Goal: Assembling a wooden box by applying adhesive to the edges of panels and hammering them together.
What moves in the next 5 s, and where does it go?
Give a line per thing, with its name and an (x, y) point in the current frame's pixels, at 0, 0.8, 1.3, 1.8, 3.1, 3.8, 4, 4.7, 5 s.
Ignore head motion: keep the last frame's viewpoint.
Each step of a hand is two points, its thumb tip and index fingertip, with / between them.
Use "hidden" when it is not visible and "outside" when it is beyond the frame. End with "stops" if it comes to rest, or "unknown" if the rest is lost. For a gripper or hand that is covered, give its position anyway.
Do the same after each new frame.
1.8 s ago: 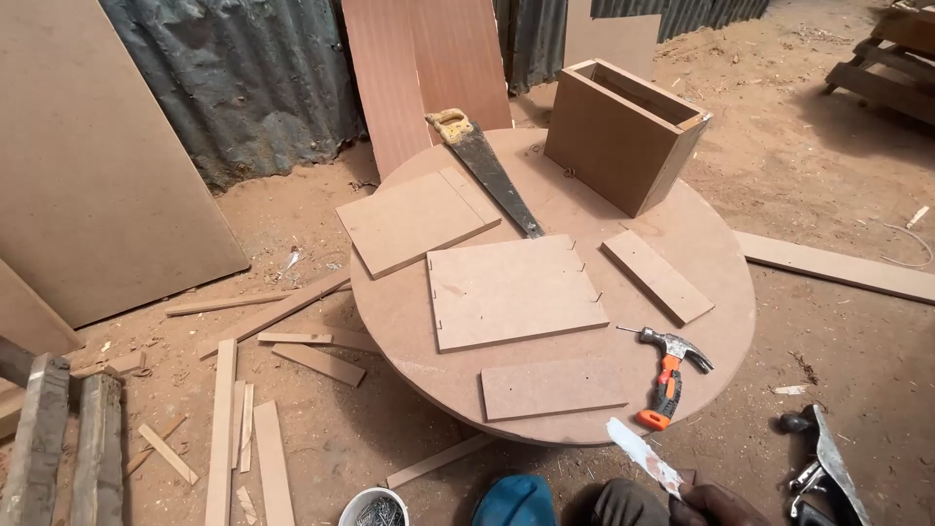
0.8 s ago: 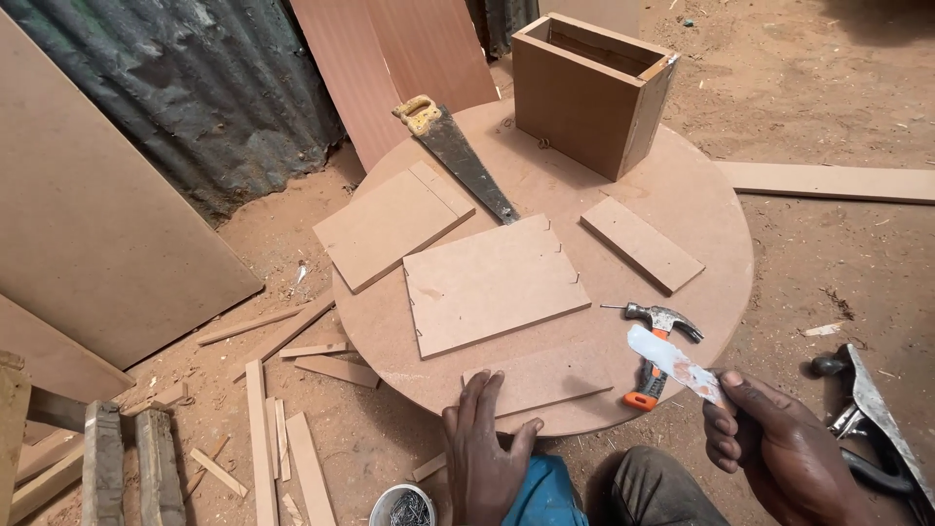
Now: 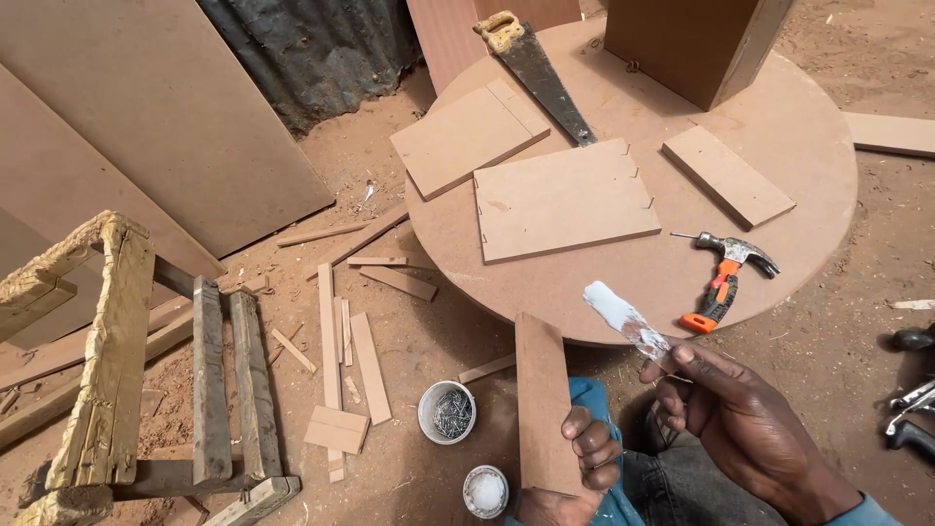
flat glue spreader stick: (628, 323) (623, 330) (624, 404) (587, 416) (574, 377) (492, 446) (495, 484) hidden hidden
narrow MDF board: (545, 405) (595, 416) (576, 406) (575, 404) (536, 408) (354, 500) outside (609, 412) (682, 292)
left hand: (536, 410)/(567, 436) (573, 396)/(612, 458) (552, 392)/(581, 442) (552, 393)/(580, 421) (509, 396)/(544, 412) (359, 501)/outside outside (566, 378)/(589, 390) (585, 286)/(652, 315)
right hand: (682, 355)/(665, 345) (673, 371)/(649, 340) (692, 423)/(657, 388) (647, 433)/(612, 409) (631, 406)/(605, 372) (513, 427)/(526, 453) (504, 485)/(514, 483) (693, 382)/(665, 357) (790, 301)/(777, 317)

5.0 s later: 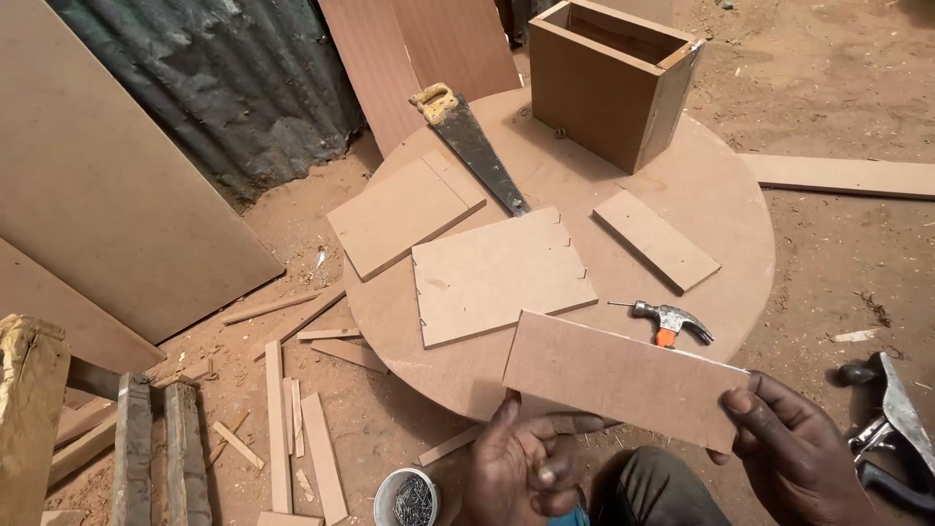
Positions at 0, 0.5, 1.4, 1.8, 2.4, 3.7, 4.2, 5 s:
narrow MDF board: (628, 380) (633, 235) (584, 297) (567, 305) (567, 295) (566, 316) (569, 327) (570, 315)
wide MDF panel with nails: (501, 275) (496, 275) (474, 309) (470, 300) (480, 300) (473, 298) stops
orange-handled claw hammer: (668, 330) (668, 330) (668, 330) (668, 330) (668, 330) (668, 330) (660, 351) (641, 375)
left hand: (521, 397)/(594, 425) (582, 275)/(591, 274) (515, 331)/(534, 346) (501, 323)/(510, 327) (535, 330)/(540, 324) (533, 334)/(535, 335) stops
right hand: (733, 391)/(724, 408) (651, 275)/(663, 290) (580, 348)/(597, 370) (561, 363)/(584, 376) (556, 375)/(574, 331) (555, 379)/(572, 335) (628, 372)/(663, 341) (633, 399)/(635, 374)

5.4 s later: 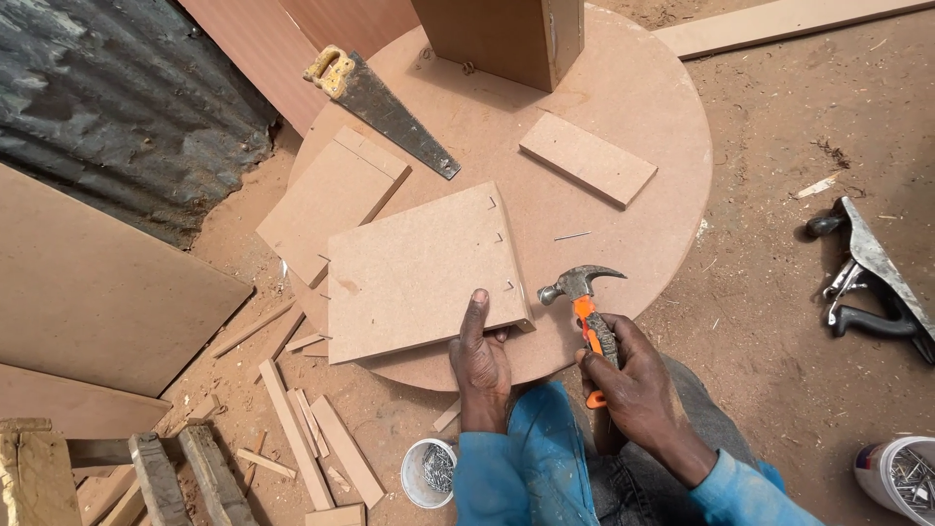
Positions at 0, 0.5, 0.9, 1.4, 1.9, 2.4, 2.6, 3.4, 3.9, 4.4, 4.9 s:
narrow MDF board: (516, 266) (516, 267) (519, 277) (524, 324) stops
orange-handled claw hammer: (589, 321) (589, 318) (588, 309) (523, 276) (546, 243) (516, 256) (674, 225) (538, 283) (538, 294) (539, 293) (553, 288)
right hand: (583, 352)/(579, 328) (581, 349)/(579, 325) (581, 345)/(585, 296) (556, 319)/(526, 262) (577, 293)/(555, 227) (562, 304)/(528, 241) (632, 297)/(667, 204) (578, 319)/(560, 273) (570, 323)/(543, 282) (565, 321)/(539, 280) (572, 320)/(561, 288)

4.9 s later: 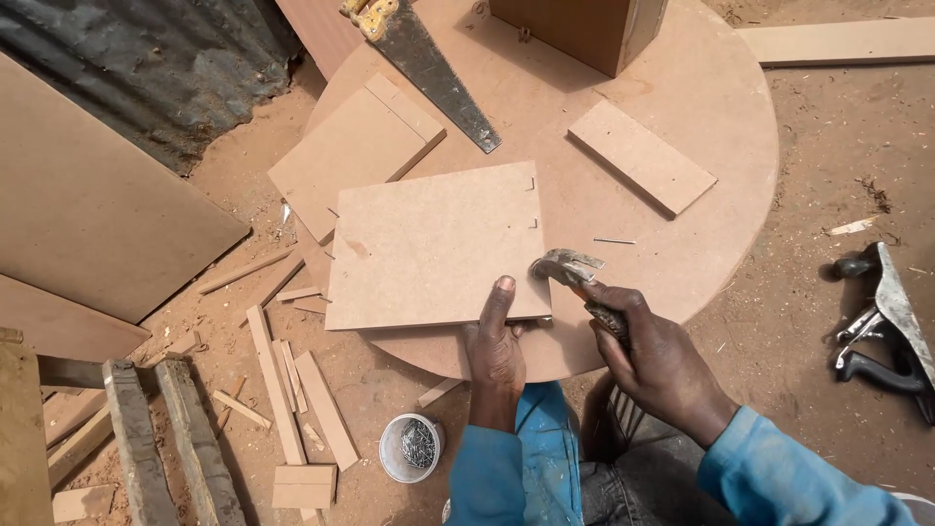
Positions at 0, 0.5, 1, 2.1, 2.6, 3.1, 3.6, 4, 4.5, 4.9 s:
narrow MDF board: (544, 321) (547, 205) (550, 190) (574, 143) (571, 149) (560, 176) (554, 208) (583, 268) (597, 271) hidden
wide MDF panel with nails: (440, 248) (458, 217) (474, 187) (518, 135) (517, 140) (506, 164) (484, 215) (477, 232) (479, 236) (470, 243)
orange-handled claw hammer: (589, 294) (639, 196) (617, 176) (606, 193) (608, 200) (613, 189) (620, 175) (522, 123) (538, 77) (502, 159)
left hand: (507, 289)/(503, 279) (507, 246)/(511, 262) (485, 202)/(492, 224) (530, 97)/(534, 99) (526, 103)/(529, 106) (516, 112)/(522, 117) (513, 126)/(521, 128) (502, 138)/(513, 135) (507, 139)/(516, 138) (502, 145)/(485, 141)
right hand: (600, 330)/(593, 293) (632, 229)/(643, 186) (616, 197)/(613, 178) (612, 212)/(606, 185) (612, 220)/(609, 192) (618, 212)/(615, 183) (622, 208)/(625, 164) (534, 170)/(524, 117) (533, 140)/(516, 76) (525, 164)/(519, 128)

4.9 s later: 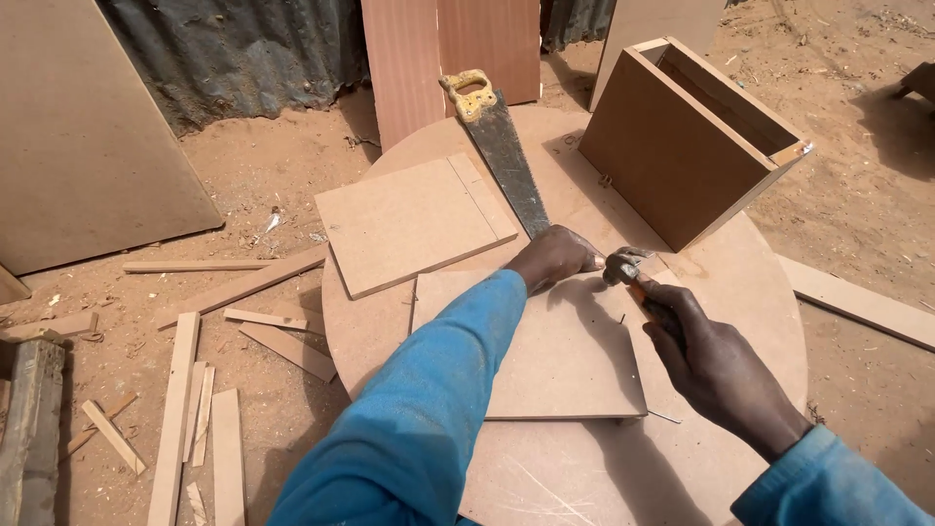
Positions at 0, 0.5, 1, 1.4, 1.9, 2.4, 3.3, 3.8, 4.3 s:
wide MDF panel with nails: (526, 345) (526, 342) (540, 345) (557, 342) (580, 336) (586, 336) hidden hidden (608, 291)
orange-handled claw hammer: (641, 294) (758, 241) (696, 256) (730, 306) (717, 301) (702, 300) hidden hidden (677, 310)
left hand: (596, 263)/(583, 253) (607, 259)/(607, 260) (609, 260)/(602, 263) (622, 248)/(624, 252) (624, 231)/(592, 282) (632, 228)/(596, 282) (623, 268)/(629, 265) unknown
right hand: (671, 310)/(672, 272) (720, 299)/(744, 244) (691, 311)/(702, 265) (726, 332)/(727, 292) (712, 319)/(708, 293) (705, 319)/(705, 287) unknown

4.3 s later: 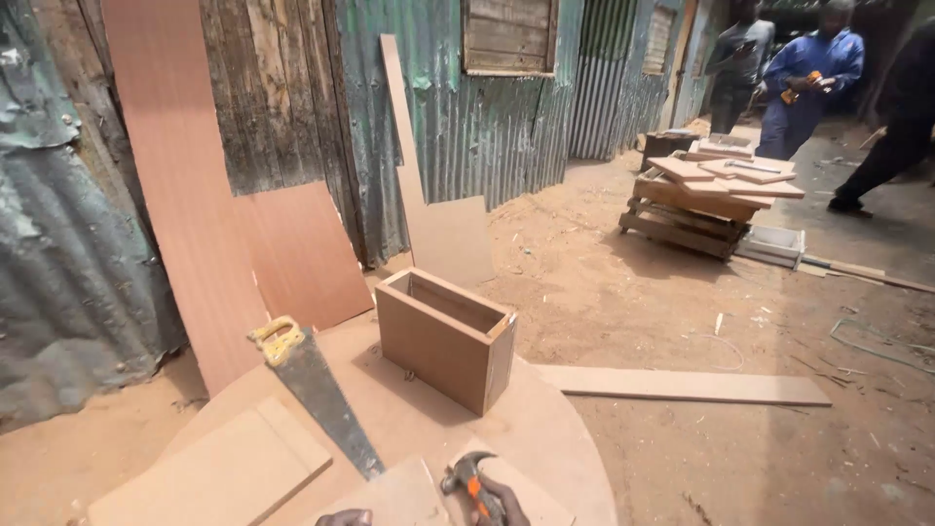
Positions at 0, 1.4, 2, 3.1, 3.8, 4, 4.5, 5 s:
wide MDF panel with nails: (397, 504) outside outside outside outside outside outside outside
orange-handled claw hammer: (475, 491) (483, 447) (477, 480) (471, 494) outside outside (594, 515) (594, 515)
narrow MDF board: (532, 504) (532, 504) (532, 504) (532, 504) (532, 504) (532, 504) (532, 504) outside
left hand: (416, 448)/(426, 457) outside outside outside outside outside (406, 510)/(407, 509) outside
right hand: (474, 517)/(476, 481) (476, 518)/(460, 453) outside/(474, 484) outside/(469, 490) outside outside (557, 524)/(559, 481) outside

